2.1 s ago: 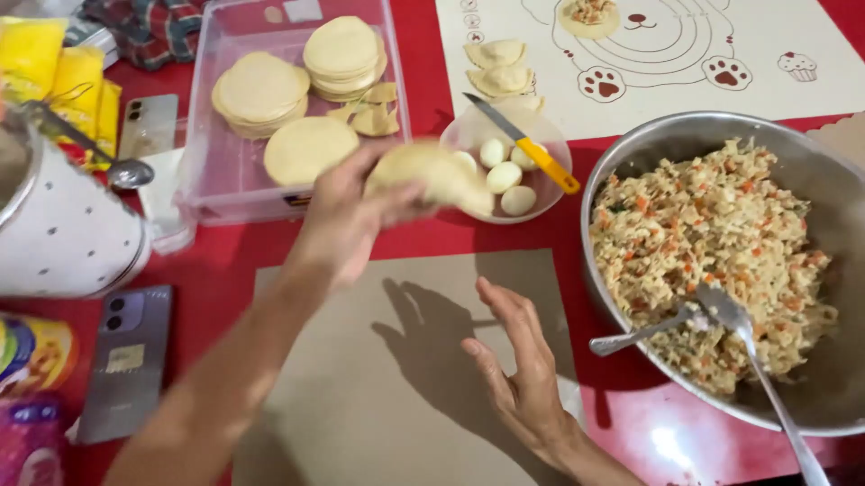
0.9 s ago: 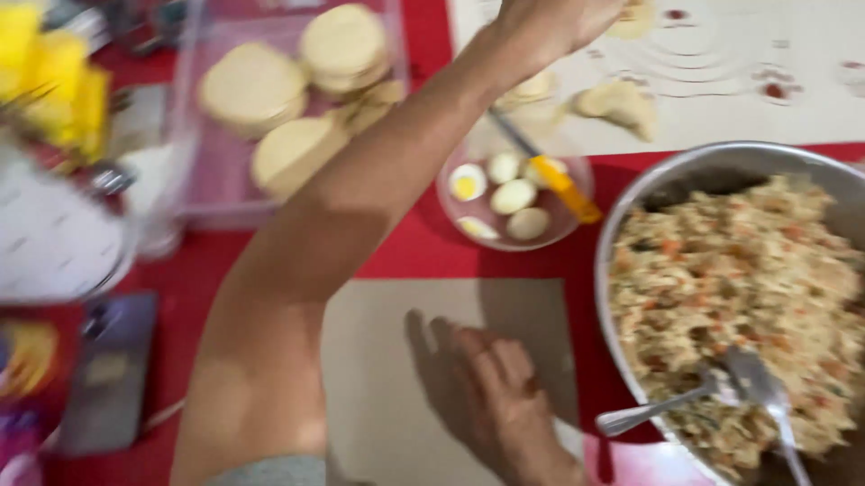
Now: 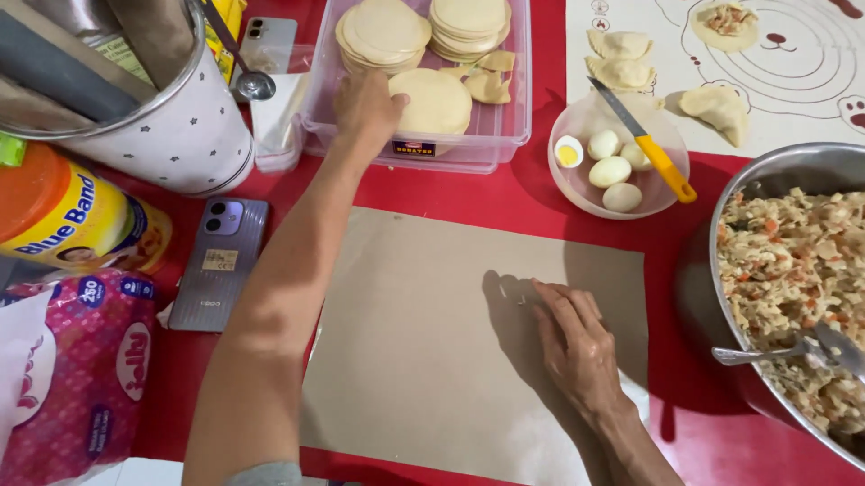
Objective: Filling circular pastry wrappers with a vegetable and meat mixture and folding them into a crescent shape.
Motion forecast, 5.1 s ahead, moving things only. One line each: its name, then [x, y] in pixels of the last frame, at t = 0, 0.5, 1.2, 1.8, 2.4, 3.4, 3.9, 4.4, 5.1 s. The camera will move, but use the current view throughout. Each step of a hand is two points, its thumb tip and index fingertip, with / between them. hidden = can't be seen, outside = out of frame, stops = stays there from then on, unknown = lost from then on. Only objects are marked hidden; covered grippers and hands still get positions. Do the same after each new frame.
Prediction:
round pastry wrapper: [430, 101] [430, 101] [459, 99] [453, 102] [434, 99] [406, 93] [412, 95] [391, 95] [418, 87]
left hand: [407, 97]/[385, 101] [447, 134]/[444, 94] [437, 121]/[442, 128] [441, 110]/[446, 114] [435, 81]/[447, 73] [414, 119]/[412, 94] [403, 99]/[403, 101] [370, 88]/[374, 53] [399, 83]/[411, 30]
right hand: [544, 306]/[535, 283] [548, 305]/[539, 285] [548, 304]/[541, 286] [553, 302]/[543, 282] [555, 304]/[544, 281] [435, 97]/[426, 88] [437, 122]/[432, 118] [417, 103]/[411, 108] [441, 72]/[410, 35]

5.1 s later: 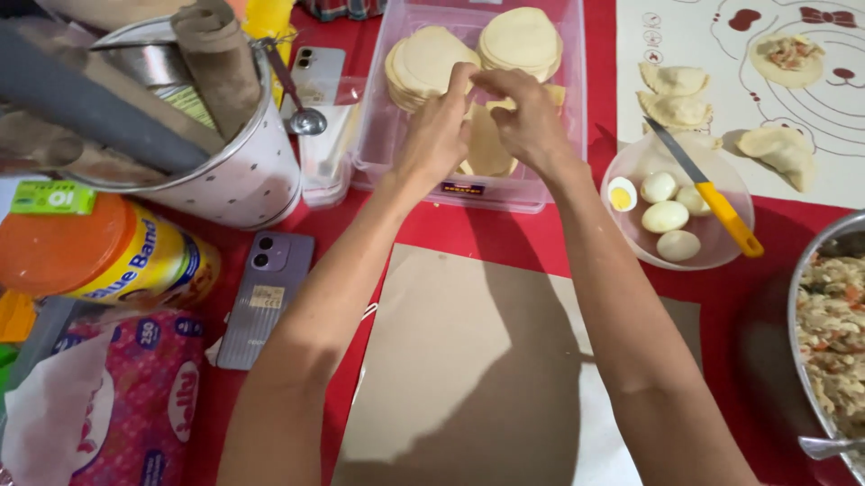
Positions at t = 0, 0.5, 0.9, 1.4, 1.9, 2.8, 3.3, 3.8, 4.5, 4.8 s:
round pastry wrapper: [485, 136] [503, 127] [538, 128] [572, 155] [537, 401] [546, 413] [551, 420] [557, 429] [569, 440] [576, 466]
left hand: [458, 124]/[476, 74] [501, 127]/[501, 134] [525, 129]/[519, 138] [556, 136]/[552, 147] [509, 379]/[510, 368] [511, 381]/[510, 382] [515, 383]/[531, 353] [537, 383]/[550, 376] [586, 388]/[600, 384] [610, 414]/[600, 413]
right hand: [501, 114]/[472, 77] [526, 117]/[517, 113] [559, 120]/[553, 119] [607, 125]/[602, 128] [552, 356]/[540, 345] [568, 369]/[558, 358] [573, 379]/[559, 377] [577, 366]/[559, 369] [624, 387]/[586, 340] [660, 411]/[596, 358]

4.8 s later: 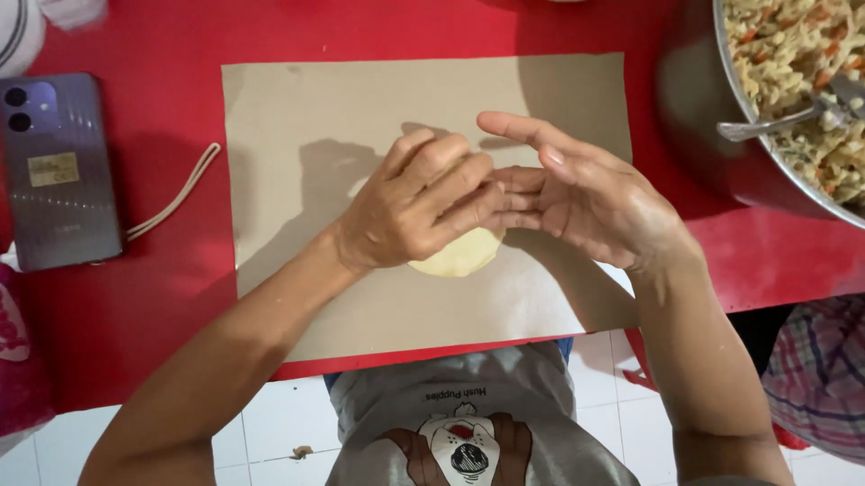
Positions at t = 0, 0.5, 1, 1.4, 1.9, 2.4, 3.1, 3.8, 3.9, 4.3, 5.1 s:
round pastry wrapper: [457, 247] [427, 198] [462, 194] stops
large metal spoon: [852, 93] [852, 93] [852, 93] [852, 93] [852, 93] [852, 93] [852, 93] [852, 93] [852, 93] [852, 93] outside
left hand: [495, 183]/[487, 186] [504, 203]/[493, 225] [509, 213]/[512, 208] [515, 220]/[519, 217] [513, 235]/[529, 207] [516, 268]/[521, 219] [519, 267]/[503, 230] [522, 224]/[514, 209] [517, 214]/[513, 201] [492, 203]/[514, 199] [651, 141]/[688, 110]
right hand: [545, 153]/[479, 127] [559, 205]/[548, 161] [559, 225]/[532, 212] [559, 222]/[535, 205] [564, 222]/[548, 199] [563, 222]/[551, 196] [567, 221]/[549, 196] [571, 218]/[556, 196] [577, 217]/[560, 195] [648, 251]/[638, 227] outside

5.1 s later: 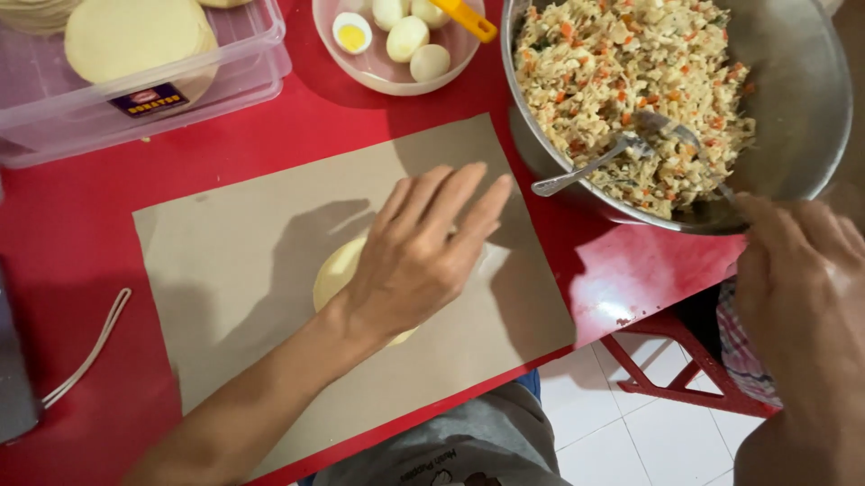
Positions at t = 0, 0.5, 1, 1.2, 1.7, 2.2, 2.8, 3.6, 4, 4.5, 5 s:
large metal spoon: [695, 144] [739, 76] [664, 81] [658, 85] [639, 90] [654, 91] [689, 100] [686, 115] [677, 112] stops
small metal spoon: [595, 165] [609, 156] [598, 165] [598, 165] [614, 156] [599, 114] [580, 60] [594, 116] [580, 88] [575, 82] [579, 111]
left hand: [490, 208]/[503, 182] [548, 174]/[569, 169] [570, 206]/[533, 89] [577, 204]/[524, 83] [553, 172]/[568, 180] [600, 126]/[606, 121] [526, 80]/[513, 90] [557, 138]/[532, 171] [552, 99]/[519, 141] [530, 93]/[514, 132] [554, 153]/[525, 187]
right hand: [763, 226]/[739, 195] [801, 130]/[798, 89] [731, 97]/[706, 91] [730, 111]/[693, 96] [715, 94]/[673, 90] [705, 104]/[691, 85] [756, 121]/[740, 90] [738, 134]/[714, 120] [718, 139]/[704, 120] [714, 145]/[700, 123] [714, 134]/[693, 117]

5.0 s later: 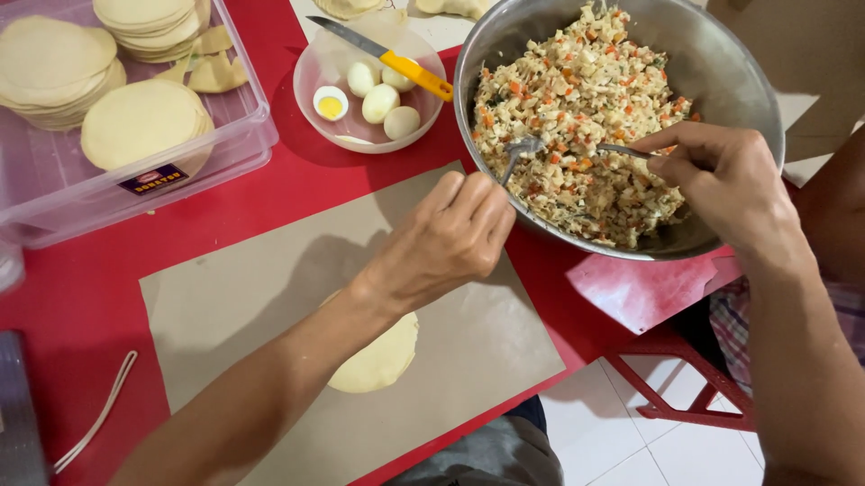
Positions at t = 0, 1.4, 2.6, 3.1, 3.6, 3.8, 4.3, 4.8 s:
large metal spoon: [611, 149] [615, 143] [614, 148] [616, 153] [627, 145] [630, 148] [631, 164] [412, 279]
small metal spoon: [511, 162] [506, 157] [522, 158] [522, 155] [495, 136] [499, 146] [464, 166] [281, 329]
left hand: [497, 198]/[478, 228] [468, 161]/[461, 189] [492, 159]/[468, 190] [489, 159]/[471, 194] [459, 136]/[438, 153] [460, 147]/[434, 162] [405, 182]/[401, 193] [246, 367]/[246, 363]
right hand: [654, 164]/[634, 151] [661, 154]/[643, 138] [660, 157]/[642, 141] [661, 162]/[644, 153] [672, 159]/[656, 143] [669, 162]/[658, 146] [673, 178]/[660, 155] [458, 273]/[440, 267]

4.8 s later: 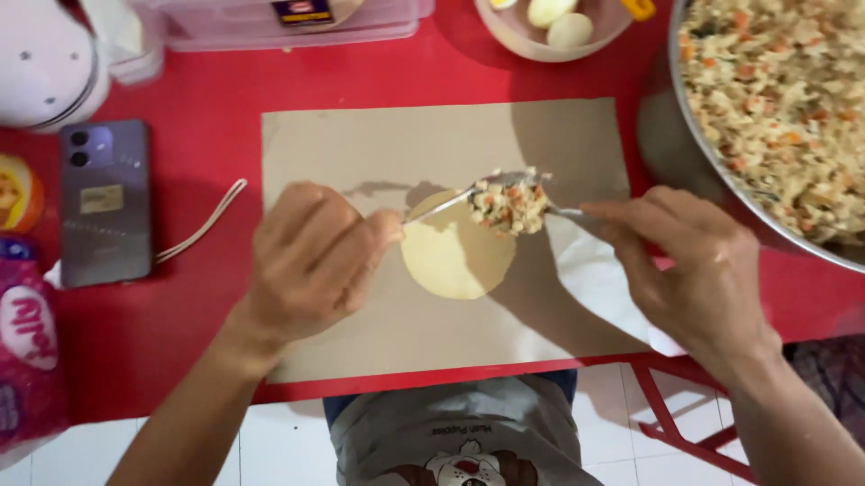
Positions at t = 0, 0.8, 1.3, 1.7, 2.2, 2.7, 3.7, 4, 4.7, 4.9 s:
large metal spoon: [549, 209] [499, 227] [495, 226] [494, 226] [535, 231] [527, 230] [507, 264] [485, 258] [522, 252] [530, 228]
small metal spoon: [449, 203] [420, 243] [427, 252] [423, 259] [411, 260] [411, 260] [405, 255] [407, 257] [396, 260] [406, 299]
left hand: [394, 231]/[385, 228] [356, 262]/[387, 264] [355, 281]/[397, 275] [363, 295]/[395, 286] [367, 290]/[379, 292] [369, 287]/[376, 295] [360, 281]/[370, 286] [368, 285]/[370, 292] [352, 293]/[356, 297] [358, 341]/[363, 326]
right hand: [604, 219]/[590, 206] [557, 234]/[537, 238] [559, 233]/[540, 240] [565, 236]/[537, 242] [600, 236]/[594, 251] [616, 237]/[582, 250] [591, 269]/[564, 274] [554, 270]/[536, 269] [604, 263]/[586, 274] [619, 248]/[585, 253]

